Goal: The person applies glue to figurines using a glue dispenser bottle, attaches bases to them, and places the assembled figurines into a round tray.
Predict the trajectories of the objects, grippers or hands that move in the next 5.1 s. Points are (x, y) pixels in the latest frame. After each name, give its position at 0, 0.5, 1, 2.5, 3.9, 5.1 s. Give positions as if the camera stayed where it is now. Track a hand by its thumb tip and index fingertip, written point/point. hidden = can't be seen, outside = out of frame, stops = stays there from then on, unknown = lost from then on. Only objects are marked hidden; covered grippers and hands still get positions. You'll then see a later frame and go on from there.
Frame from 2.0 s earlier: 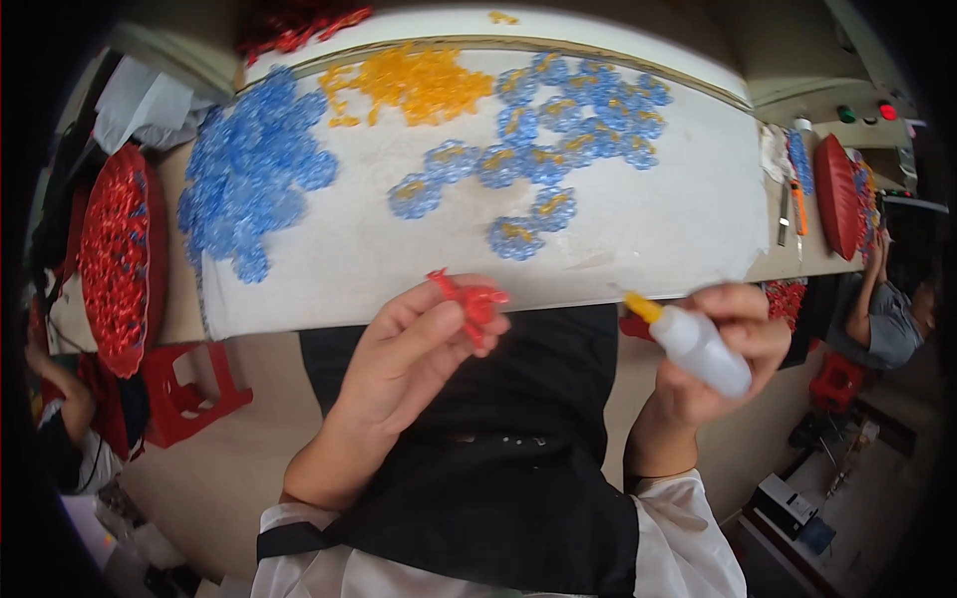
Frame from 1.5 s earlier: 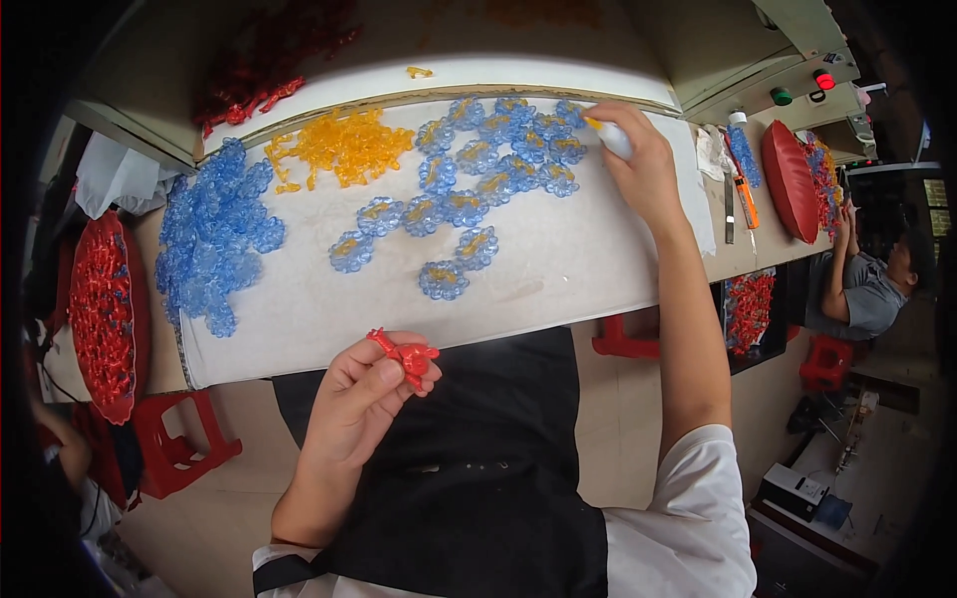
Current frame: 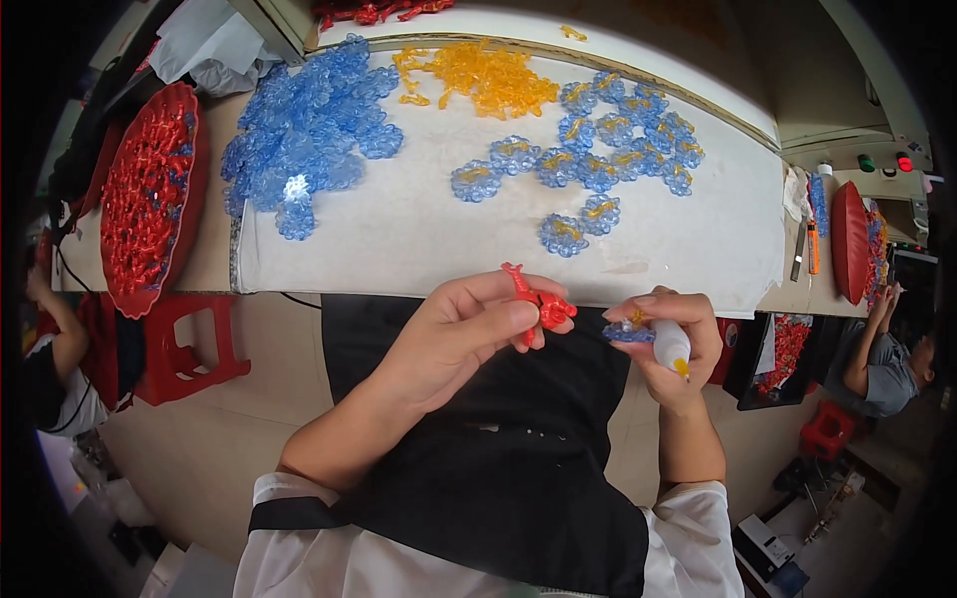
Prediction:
glue bottle with yellow nozzle: (671, 347) (661, 346) (659, 360) (631, 389) (674, 324) (655, 316)
red figurine: (541, 306) (547, 315) (548, 321) (550, 327) (288, 217) (130, 146)
blue flower-shaped base with yellow piece: (628, 329) (590, 337) (584, 344) (562, 363) (280, 234) (147, 141)
left hand: (529, 308)/(558, 291) (540, 326)/(563, 306) (545, 335)/(570, 308) (554, 352)/(573, 324) (296, 237)/(301, 196) (125, 161)/(130, 141)
right hand: (618, 337)/(636, 307) (601, 352)/(602, 317) (595, 352)/(601, 321) (608, 368)/(583, 343) (649, 291)/(649, 268) (626, 293)/(622, 266)

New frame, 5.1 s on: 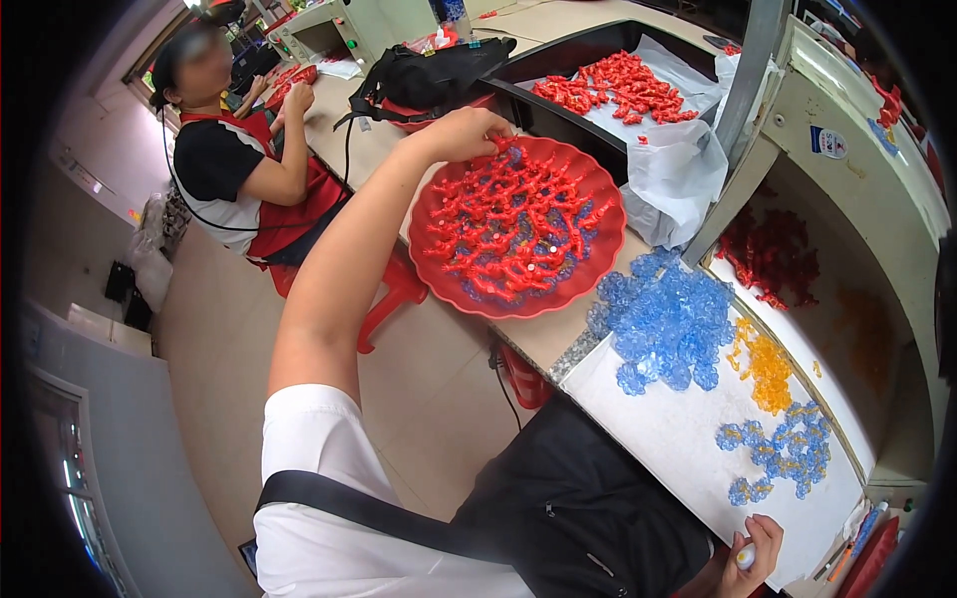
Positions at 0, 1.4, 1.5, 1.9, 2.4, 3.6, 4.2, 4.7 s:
glue bottle with yellow nozzle: (746, 556) (734, 566) (731, 574) (755, 558) (776, 572) (734, 581) (737, 577) (783, 574)
red figurine: hidden hidden hidden (796, 341) (710, 499) (708, 513) (708, 516) (707, 504)
left hand: (489, 150)/(501, 138) (757, 307)/(770, 298) (765, 300)/(777, 290) (797, 348)/(798, 335) (704, 507)/(719, 496) (702, 524)/(719, 509) (707, 514)/(712, 510) (703, 493)/(712, 503)
right hand: (740, 537)/(751, 521) (727, 544)/(740, 535) (724, 551)/(741, 541) (740, 562)/(770, 539) (767, 585)/(789, 562) (702, 590)/(744, 575) (704, 589)/(748, 574) (769, 570)/(796, 566)

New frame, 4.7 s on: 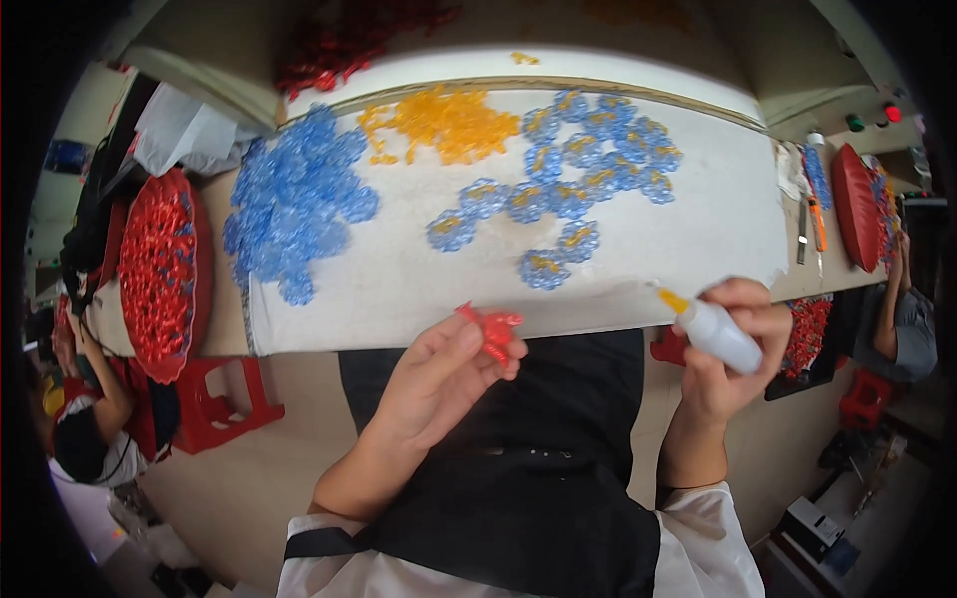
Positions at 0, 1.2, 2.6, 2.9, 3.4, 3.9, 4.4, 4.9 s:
glue bottle with yellow nozzle: (716, 335) (665, 375) (636, 415) (635, 421) (648, 422) (647, 414) (626, 405) (597, 386)
red figurine: (493, 330) (511, 343) (535, 367) (540, 371) (547, 376) (553, 373) (540, 352) (514, 347)
blue flower-shaped base with yellow piece: (658, 188) (628, 351) (561, 397) (563, 405) (572, 410) (577, 407) (563, 389) (526, 392)
left hand: (463, 329)/(508, 320) (496, 346)/(523, 324) (533, 372)/(557, 357) (538, 373)/(561, 364) (549, 378)/(572, 372) (555, 379)/(572, 366) (547, 379)/(556, 344) (522, 377)/(531, 342)
right hand: (683, 347)/(732, 308) (637, 353)/(636, 329) (588, 394)/(574, 375) (596, 405)/(578, 382) (598, 411)/(585, 389) (606, 402)/(587, 383) (591, 384)/(572, 367) (565, 374)/(538, 371)

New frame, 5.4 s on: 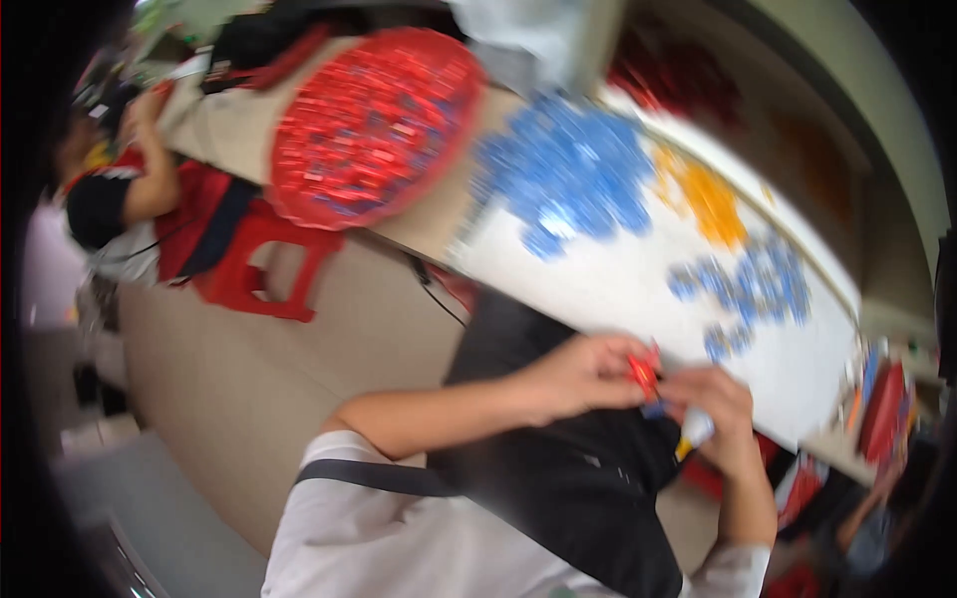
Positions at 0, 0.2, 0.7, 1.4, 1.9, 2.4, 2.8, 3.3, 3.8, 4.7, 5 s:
glue bottle with yellow nozzle: (695, 429) (692, 426) (721, 439) (734, 440) (729, 443) (758, 437) (765, 417) (773, 465) (742, 468) (744, 478) (736, 471)
red figurine: (643, 372) (641, 366) (569, 315) (426, 133) hidden hidden hidden hidden hidden hidden hidden
red figurine: hidden hidden hidden hidden hidden hidden (746, 178) (699, 382) (698, 384) stops
blue flower-shaped base with yellow piece: (653, 407) (652, 402) (608, 333) hidden hidden hidden hidden hidden hidden hidden hidden
left hand: (644, 395)/(660, 369) (642, 389)/(657, 367) (571, 333)/(583, 303) (430, 145)/(428, 120) (639, 147)/(657, 119) (749, 130)/(755, 111) (746, 158)/(748, 171) (698, 391)/(710, 374) unknown
right hand: (670, 412)/(665, 390) (665, 409)/(664, 387) (691, 400)/(701, 389) (717, 408)/(721, 402) (707, 415)/(721, 403) (741, 434)/(779, 405) (758, 424)/(771, 400) (758, 486)/(786, 456) (709, 483)/(753, 460) (706, 493)/(754, 473) (698, 488)/(746, 466)

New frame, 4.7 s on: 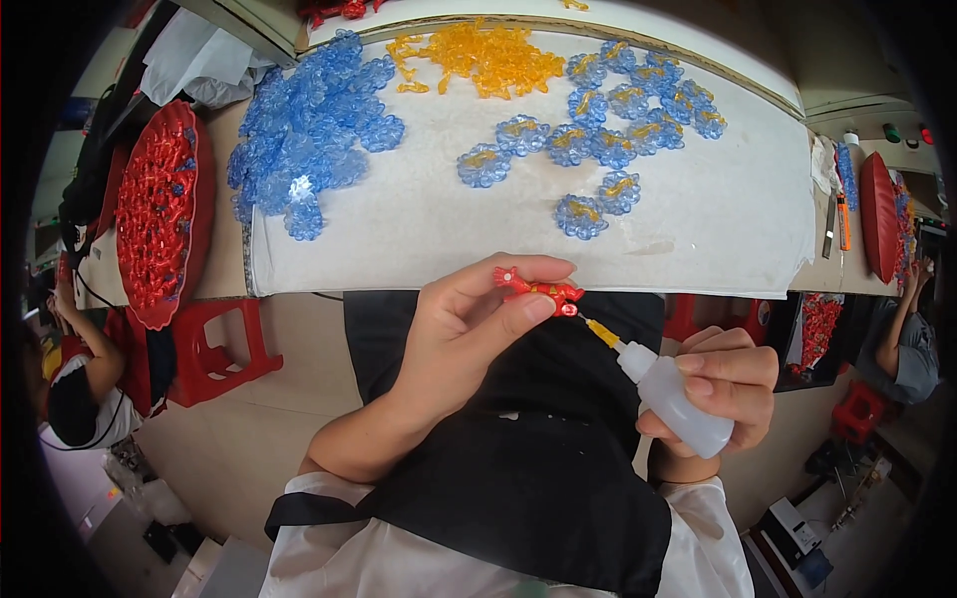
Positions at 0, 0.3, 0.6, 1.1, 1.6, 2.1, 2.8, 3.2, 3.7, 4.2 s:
glue bottle with yellow nozzle: (673, 398) (656, 390) (681, 400) (655, 397) (661, 398) (676, 399) (656, 391) (746, 365) (770, 168) (733, 250)
blue flower-shaped base with yellow piece: (710, 120) (710, 120) (710, 120) (710, 120) (710, 120) (710, 120) (710, 120) (710, 120) (710, 120) (701, 215)
left hand: (547, 306)/(562, 270) (546, 311)/(564, 276) (545, 306)/(562, 277) (548, 321)/(564, 286) (546, 312)/(561, 281) (546, 312)/(561, 281) (533, 296)/(558, 279) (521, 276)/(554, 267) (502, 281)/(529, 264) (523, 275)/(550, 257)
right hand: (616, 435)/(686, 386) (604, 429)/(669, 379) (623, 437)/(697, 391) (601, 431)/(666, 385) (605, 434)/(671, 387) (616, 435)/(691, 388) (602, 427)/(670, 380) (706, 393)/(772, 353) (741, 159)/(748, 128) (704, 243)/(712, 210)

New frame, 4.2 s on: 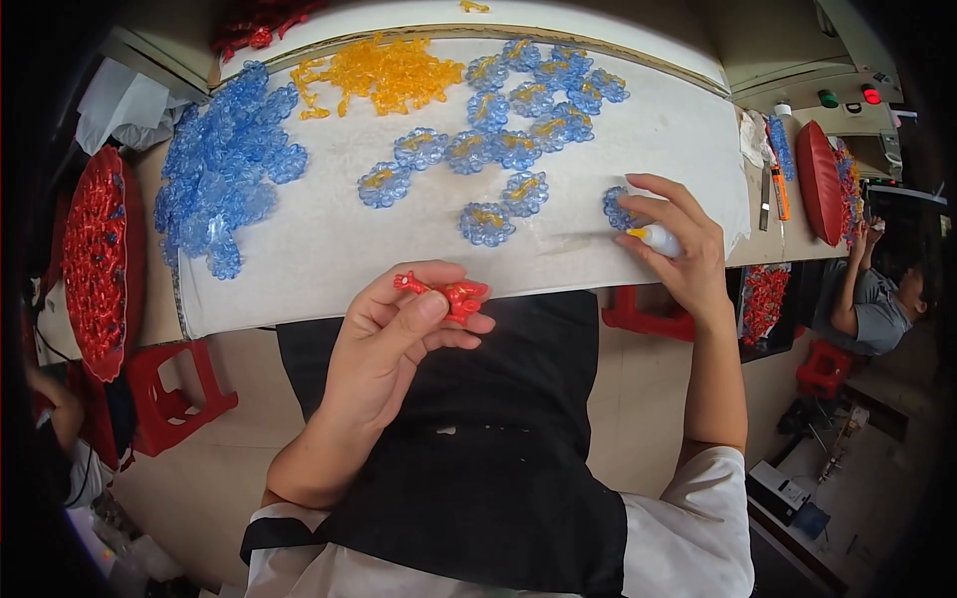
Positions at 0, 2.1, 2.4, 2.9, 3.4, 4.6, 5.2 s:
glue bottle with yellow nozzle: (659, 239) (600, 393) (602, 397) (595, 399) (601, 373) (577, 355) (605, 315)
red figurine: (453, 298) (504, 345) (512, 347) (513, 346) (503, 324) (474, 313) (491, 291)
blue flower-shaped base with yellow piece: (621, 208) (522, 377) (528, 384) (527, 382) (525, 362) (489, 359) (515, 340)
left hand: (432, 294)/(460, 271) (508, 337)/(527, 331) (522, 337)/(534, 340) (526, 335)/(536, 345) (518, 346)/(531, 317) (490, 348)/(510, 314) (512, 333)/(525, 313)
right hand: (628, 235)/(633, 201) (562, 375)/(543, 349) (568, 380)/(549, 358) (573, 384)/(550, 358) (561, 356)/(541, 339) (525, 351)/(507, 332) (544, 337)/(535, 307)

